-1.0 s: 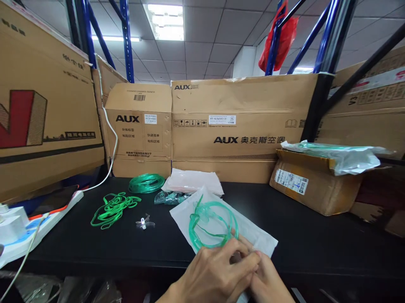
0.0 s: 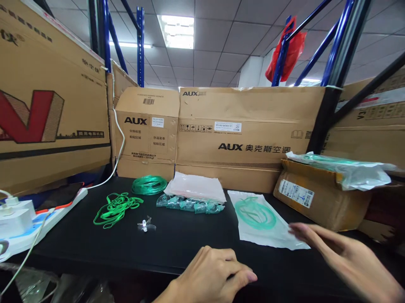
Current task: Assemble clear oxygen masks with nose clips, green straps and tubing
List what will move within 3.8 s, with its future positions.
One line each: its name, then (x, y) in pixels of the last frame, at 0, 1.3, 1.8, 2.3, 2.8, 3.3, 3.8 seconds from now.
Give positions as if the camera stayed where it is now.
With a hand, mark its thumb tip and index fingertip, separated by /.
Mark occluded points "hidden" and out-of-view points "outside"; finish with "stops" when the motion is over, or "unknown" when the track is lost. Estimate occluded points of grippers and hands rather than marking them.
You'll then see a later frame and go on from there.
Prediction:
clear oxygen mask: hidden hidden (213, 228) (200, 239) (205, 233) (210, 226) (210, 230)
left hand: (248, 273)/(254, 274) (218, 262)/(218, 261) (151, 224)/(155, 230) (183, 222)/(190, 222) (181, 236)/(184, 236) (192, 218)/(196, 226) (195, 222)/(199, 228)

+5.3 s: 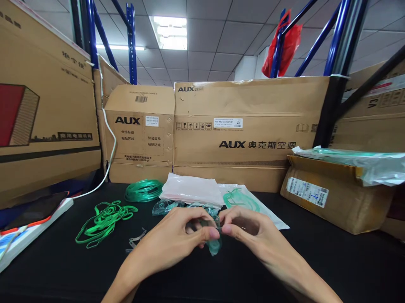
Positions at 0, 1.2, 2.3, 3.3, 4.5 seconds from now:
clear oxygen mask: (213, 236) (219, 237) (218, 230) (218, 224) (221, 228)
metal nose clip: (218, 228) (218, 226) (218, 219) (217, 218) (220, 221)
left hand: (221, 228)/(217, 237) (220, 232)/(216, 230) (217, 227)/(223, 222) (213, 219)/(219, 221) (214, 217)/(221, 222)
right hand: (220, 223)/(224, 232) (218, 222)/(221, 223) (218, 223)/(218, 219) (222, 222)/(219, 224) (220, 225)/(216, 226)

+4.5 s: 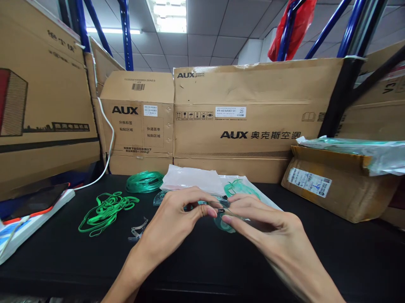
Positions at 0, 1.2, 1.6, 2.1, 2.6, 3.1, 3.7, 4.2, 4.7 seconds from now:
clear oxygen mask: (224, 217) (224, 218) (224, 218) (223, 218) (227, 219) (229, 219) (231, 223) (234, 234) (233, 230)
metal nose clip: (222, 210) (222, 212) (222, 213) (221, 213) (229, 218) (229, 227) (231, 236) (235, 247) (234, 241)
left hand: (216, 207)/(223, 211) (210, 210)/(217, 213) (210, 211)/(216, 215) (212, 212)/(217, 214) (229, 220)/(225, 217) (229, 225)/(226, 228) (229, 232)/(228, 242) (233, 232)/(234, 245) (232, 233)/(238, 244)
right hand: (223, 214)/(219, 215) (221, 215)/(221, 223) (222, 215)/(223, 229) (221, 215)/(223, 221) (233, 221)/(232, 215) (231, 232)/(236, 236) (232, 235)/(235, 244) (231, 234)/(235, 252) (230, 234)/(237, 245)

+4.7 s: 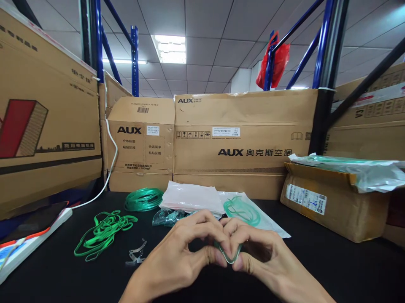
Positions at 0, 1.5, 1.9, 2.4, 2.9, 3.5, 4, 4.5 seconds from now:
clear oxygen mask: (229, 250) (228, 249) (228, 243) (232, 242) (235, 249) (237, 251) stops
metal nose clip: (230, 262) (230, 266) (232, 261) (232, 261) (234, 255) (236, 266) (235, 259) (240, 265)
left hand: (229, 254)/(235, 265) (224, 253)/(230, 260) (218, 245)/(231, 259) (216, 247)/(232, 260) (222, 249)/(238, 246) (223, 255)/(239, 264) (222, 246)/(238, 257) (227, 256)/(241, 262)
right hand: (226, 254)/(233, 266) (242, 265)/(235, 283) (247, 262)/(235, 278) (253, 259)/(237, 280) (248, 260)/(235, 259) (251, 267)/(235, 276) (248, 269)/(237, 275) (246, 262)/(247, 277)

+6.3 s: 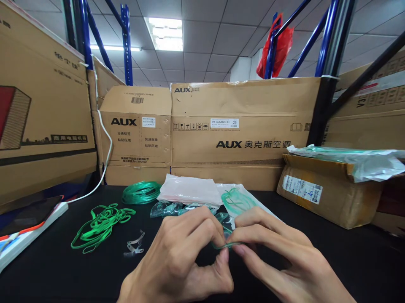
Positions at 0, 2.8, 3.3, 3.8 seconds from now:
green elastic strap: hidden hidden (96, 211) (185, 217)
left hand: (217, 244)/(220, 253) (105, 221)/(106, 219) (97, 201)/(104, 198) (174, 211)/(180, 209)

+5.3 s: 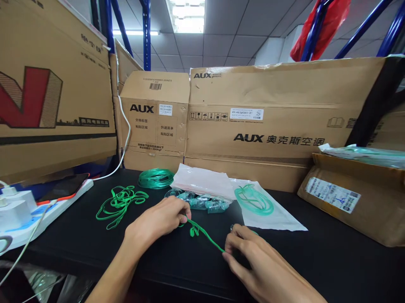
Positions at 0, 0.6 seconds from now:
green elastic strap: (197, 229) (218, 242)
left hand: (184, 217)/(191, 220) (205, 233)/(212, 243)

